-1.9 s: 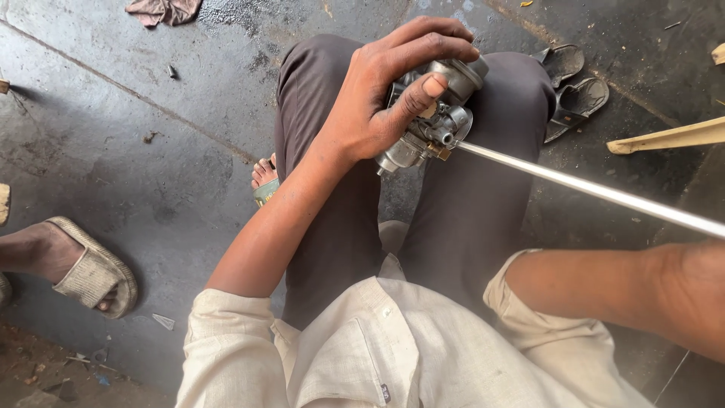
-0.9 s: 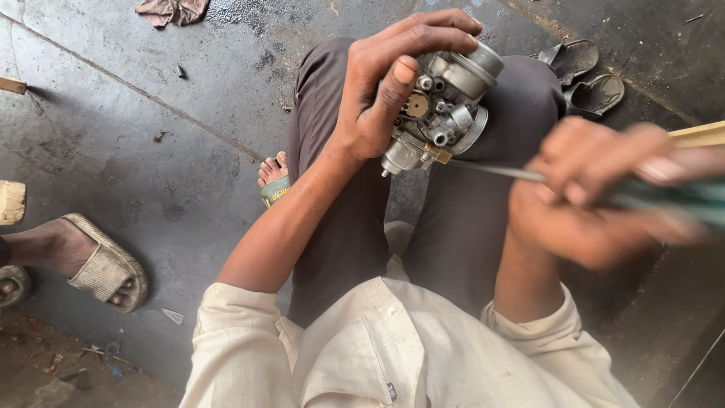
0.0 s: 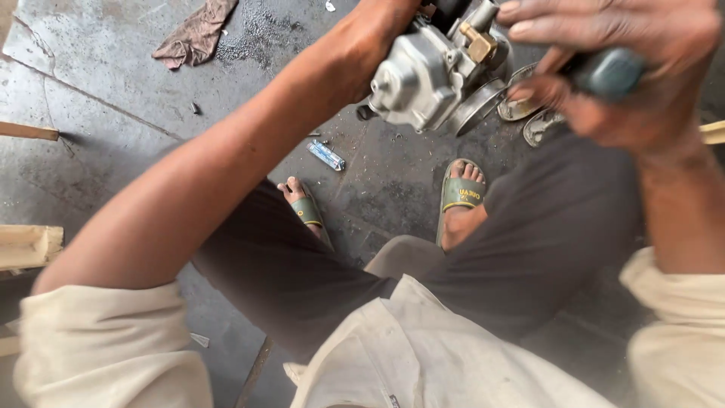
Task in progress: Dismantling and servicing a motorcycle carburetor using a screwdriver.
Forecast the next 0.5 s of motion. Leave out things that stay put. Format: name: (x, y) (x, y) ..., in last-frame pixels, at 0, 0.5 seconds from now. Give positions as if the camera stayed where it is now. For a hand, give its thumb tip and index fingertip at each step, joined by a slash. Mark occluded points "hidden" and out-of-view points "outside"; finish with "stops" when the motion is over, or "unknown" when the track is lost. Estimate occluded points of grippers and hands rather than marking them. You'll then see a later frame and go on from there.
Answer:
silver metal carburetor: (442, 66) (423, 138)
long green-handled screwdriver: (589, 75) (546, 108)
left hand: outside/(428, 31) (436, 16)/(457, 55)
right hand: (517, 67)/(531, 36) (490, 133)/(469, 107)

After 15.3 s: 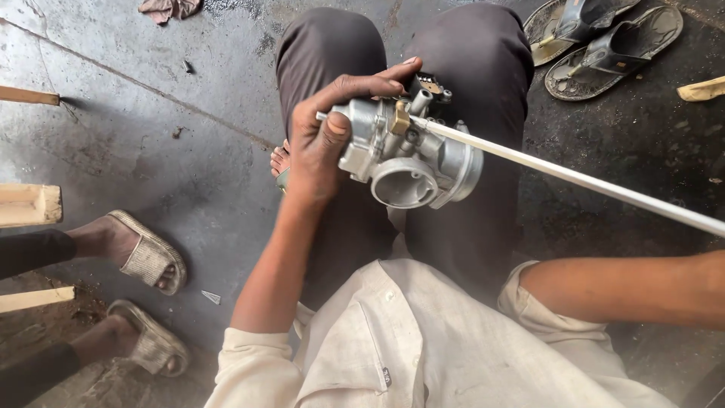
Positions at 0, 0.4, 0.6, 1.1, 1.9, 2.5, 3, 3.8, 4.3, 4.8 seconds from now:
silver metal carburetor: (402, 145) (363, 142) (359, 132) (363, 144) (361, 140) (329, 121) (314, 142) (329, 142) (339, 142) (364, 126)
long green-handled screwdriver: hidden (605, 227) (546, 219) (496, 223) (473, 232) (660, 152) (509, 171) (568, 154) hidden hidden
left hand: (332, 123)/(391, 97) (318, 51)/(346, 76) (345, 30)/(355, 63) (399, 190)/(387, 98) (364, 124)/(362, 90) (291, 79)/(318, 56) (231, 110)/(295, 73) (258, 112)/(320, 76) (271, 110)/(330, 73) (316, 80)/(360, 60)

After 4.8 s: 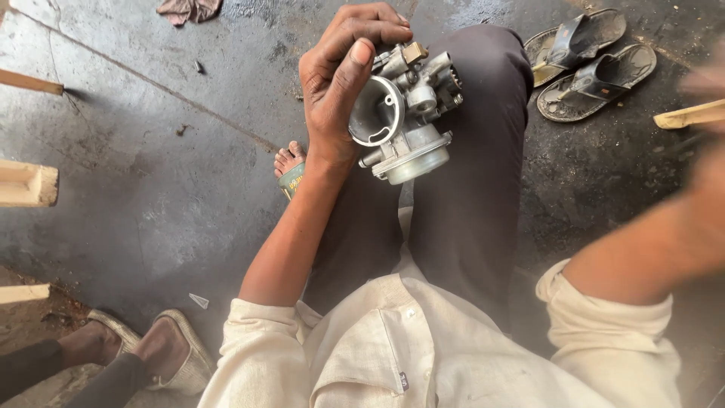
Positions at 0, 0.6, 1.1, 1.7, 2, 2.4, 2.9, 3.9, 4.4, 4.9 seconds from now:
silver metal carburetor: (402, 108) (389, 75) outside outside outside outside outside outside outside outside
long green-handled screwdriver: hidden (414, 175) outside (362, 29) (361, 38) (358, 69) (362, 79) (387, 107) (397, 121) (397, 123)
left hand: (369, 57)/(402, 50) outside outside outside (341, 21)/outside (338, 11)/outside (306, 18)/outside (316, 20)/outside (316, 21)/outside (320, 28)/outside

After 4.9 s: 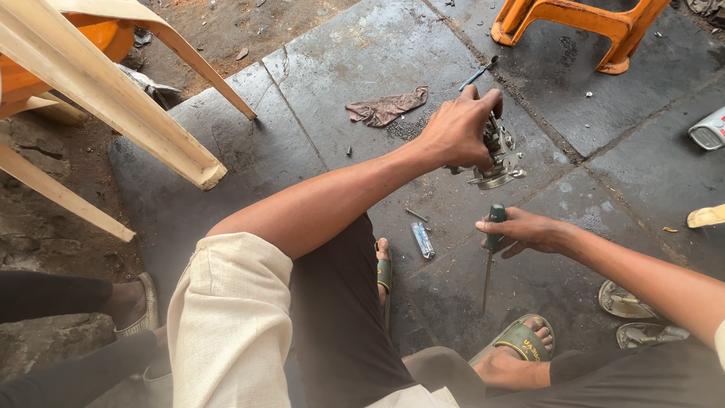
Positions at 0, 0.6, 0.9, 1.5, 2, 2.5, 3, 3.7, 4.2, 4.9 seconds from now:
silver metal carburetor: (495, 152) (496, 153) (496, 154) (508, 142) (505, 126) (489, 140) (490, 150) (484, 129) stops
long green-handled screwdriver: (491, 254) (483, 256) (478, 265) (431, 276) stops
left hand: (486, 168)/(496, 111) (486, 167)/(497, 112) (485, 168)/(498, 116) (498, 157)/(502, 105) (506, 146)/(509, 84) (491, 150)/(500, 91) (489, 152)/(510, 84) (500, 94)/(498, 89) (510, 99)/(487, 85) (494, 65)/(486, 77)
right hand: (478, 225)/(486, 229) (481, 222)/(485, 236) (478, 231)/(477, 242) (527, 131)/(516, 129) (511, 149)/(520, 102) (502, 158)/(502, 129) (505, 143)/(511, 116) (501, 154)/(523, 103) (497, 151)/(524, 146) (498, 161)/(528, 116)

